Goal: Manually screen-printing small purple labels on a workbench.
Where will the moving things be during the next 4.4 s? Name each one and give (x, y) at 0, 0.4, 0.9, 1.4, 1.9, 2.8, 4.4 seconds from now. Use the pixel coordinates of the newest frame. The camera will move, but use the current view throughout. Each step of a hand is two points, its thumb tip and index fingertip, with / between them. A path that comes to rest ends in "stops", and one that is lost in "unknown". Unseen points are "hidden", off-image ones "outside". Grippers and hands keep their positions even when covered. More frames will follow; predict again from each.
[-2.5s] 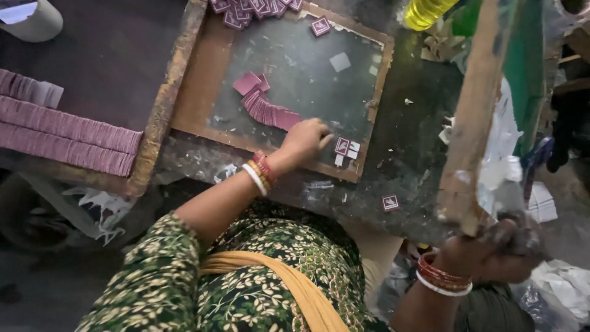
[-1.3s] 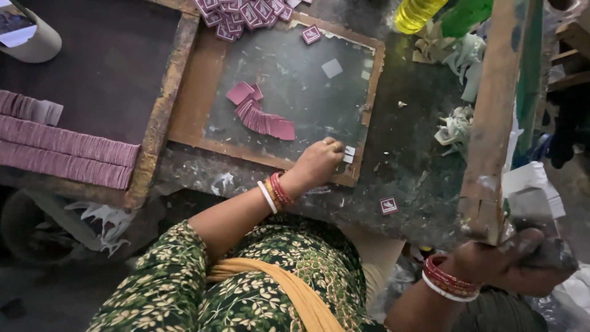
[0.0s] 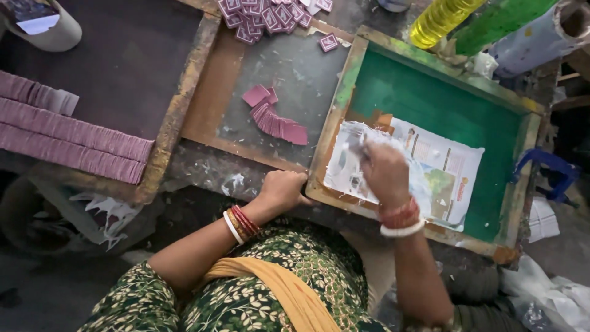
wooden printing screen with green mesh: (426, 143) (421, 137) (530, 145) (544, 192) outside outside (570, 206)
small ink-covered squeegee: (360, 148) (344, 183) (551, 213) hidden hidden hidden hidden
small purple label: hidden hidden (350, 158) (350, 158) (364, 162) hidden hidden
small purple label: hidden hidden hidden hidden hidden (323, 126) (337, 165)
left hand: (312, 204)/(298, 187) (315, 204)/(296, 187) (319, 224)/(318, 218) (318, 190)/(318, 183) (355, 152)/(351, 148) (322, 138)/(317, 132) (328, 182)/(339, 174)
right hand: (357, 151)/(362, 151) (350, 195)/(339, 185) (450, 205)/(453, 196) (466, 193)/(468, 187) outside outside (589, 302)/outside

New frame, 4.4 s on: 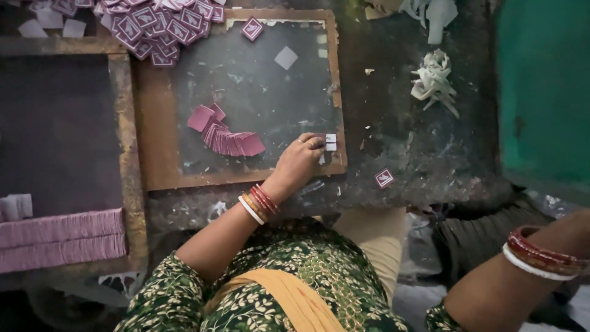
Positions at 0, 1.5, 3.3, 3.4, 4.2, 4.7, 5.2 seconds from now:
wooden printing screen with green mesh: (549, 97) (388, 97) hidden hidden (497, 117) (490, 114) (489, 105)
small ink-covered squeegee: hidden (339, 189) hidden hidden (537, 160) (530, 148) (516, 117)
small purple label: hidden hidden (273, 157) (288, 158) (307, 154) stops
left hand: (318, 160)/(326, 148) (304, 218)/(291, 201) (272, 155)/(271, 153) (285, 167)/(289, 161) (307, 161)/(311, 156) (313, 176)/(318, 171) (297, 232)/(297, 225)
right hand: outside (342, 196)/(339, 185) unknown

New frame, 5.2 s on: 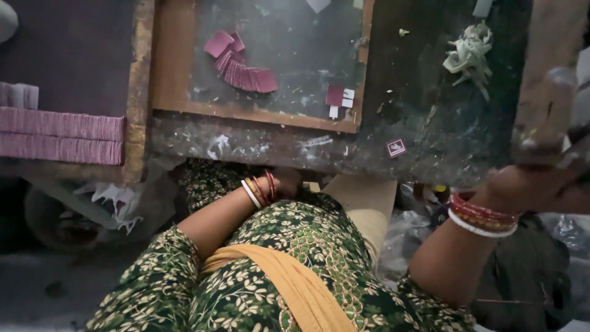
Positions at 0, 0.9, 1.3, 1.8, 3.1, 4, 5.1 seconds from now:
wooden printing screen with green mesh: (553, 78) (526, 63) (527, 64) (426, 70) (557, 90) (554, 105) (509, 63)
small ink-covered squeegee: (581, 97) (559, 62) (557, 107) (376, 124) hidden hidden (528, 134)
left hand: (300, 190)/(301, 184) (320, 192)/(326, 176) (272, 131)/(275, 125) (324, 169)/(305, 142) (324, 126)/(323, 124) (273, 97)/(270, 95) (332, 149)/(341, 140)
right hand: (575, 153)/(564, 141) (563, 109)/(569, 106) (561, 151)/(576, 147) (388, 133)/(392, 124) (577, 218)/outside (581, 216)/outside (500, 173)/(503, 169)

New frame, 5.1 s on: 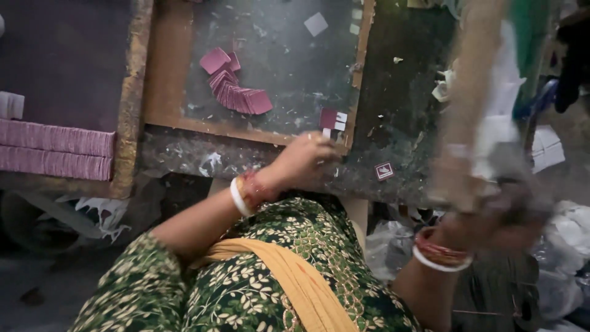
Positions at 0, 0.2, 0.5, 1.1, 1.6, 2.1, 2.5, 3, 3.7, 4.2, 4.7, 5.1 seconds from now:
wooden printing screen with green mesh: (489, 92) (424, 89) (414, 92) (447, 79) (531, 91) (531, 94) (513, 94) (468, 79) (406, 89) (468, 84) (508, 127) (514, 120)
small ink-covered squeegee: (505, 157) (353, 147) (337, 96) (426, 185) (553, 177) (550, 172) (541, 170) (477, 168) (322, 138) (492, 157) (511, 154) (524, 152)
small purple label: (328, 118) (328, 118) (328, 118) (328, 118) (300, 61) hidden hidden hidden hidden hidden hidden hidden
small purple label: hidden hidden hidden hidden hidden hidden (329, 124) (322, 123) (322, 123) (323, 124) (319, 114) (320, 110)
left hand: (325, 162)/(334, 154) (312, 161)/(301, 157) (299, 173)/(282, 157) (326, 201)/(331, 174) (281, 65)/(277, 64) (277, 121)/(276, 118) (325, 134)/(330, 126) (324, 154)/(328, 149) (291, 172)/(277, 153) (322, 125)/(321, 120) (290, 70)/(286, 72) (316, 111)/(311, 109)
right hand: (482, 191)/(483, 188) (360, 152)/(358, 139) (340, 104)/(338, 94) (418, 177)/(425, 170) (539, 224)/(562, 236) (532, 217)/(561, 218) (542, 209)/(555, 208) (481, 188)/(480, 182) (331, 150)/(317, 138) (485, 195)/(495, 186) (493, 202)/(540, 211) (516, 202)/(550, 203)

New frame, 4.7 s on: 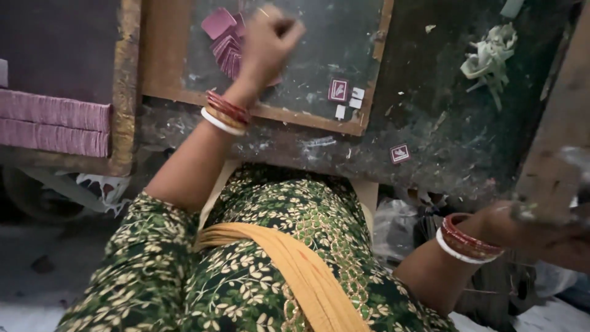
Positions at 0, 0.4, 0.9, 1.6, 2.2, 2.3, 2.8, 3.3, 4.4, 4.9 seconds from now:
wooden printing screen with green mesh: (562, 115) (567, 105) (564, 98) (560, 94) (565, 89) (562, 94) (571, 84) (497, 49) (542, 50) outside
small ink-covered squeegee: (561, 147) (575, 145) outside (587, 148) (586, 153) (587, 158) outside (467, 158) (520, 170) outside
small purple label: hidden hidden hidden hidden hidden hidden (348, 90) (349, 94) (349, 94) outside
left hand: (308, 38)/(304, 40) (334, 86)/(329, 83) (335, 80)/(332, 75) (331, 85)/(332, 83) (282, 85)/(275, 78) (285, 77)/(280, 76) (340, 103)/(349, 98) (341, 144)/(349, 135) (336, 129)/(342, 117) (323, 31)/(312, 23)
right hand: (530, 199)/(586, 213) (555, 199)/outside (550, 193)/(586, 202) (578, 204)/(569, 208) (581, 213)/(584, 217) (578, 213)/(574, 217) (589, 199)/(585, 202) (469, 153)/(475, 146) (498, 175)/(513, 167) outside

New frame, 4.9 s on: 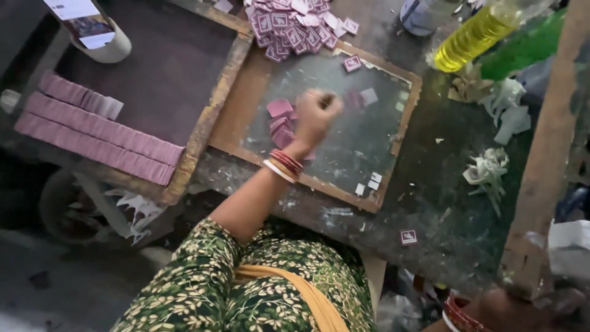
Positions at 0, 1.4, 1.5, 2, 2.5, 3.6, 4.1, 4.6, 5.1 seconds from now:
wooden printing screen with green mesh: (553, 157) (492, 138) (458, 137) (437, 151) (489, 144) (515, 151) (508, 147) (431, 149) (433, 149)
small ink-covered squeegee: (570, 254) (481, 220) (420, 213) (358, 171) (476, 230) (535, 234) (512, 231) (371, 197) (359, 156)
left hand: (347, 118)/(339, 112) (349, 205)/(352, 202) (342, 198)/(347, 199) (313, 208)/(305, 190) (350, 189)/(353, 183) (339, 174)/(345, 170) (344, 197)/(353, 194) (317, 206)/(304, 191) (318, 206)/(306, 191)
right hand: (579, 283)/(587, 277) (472, 240)/(474, 232) (414, 216)/(417, 210) (357, 179)/(349, 169) (454, 236)/(470, 233) (537, 268)/(537, 274) (515, 254)/(515, 252) (376, 195)/(380, 192) (357, 170)/(353, 160)

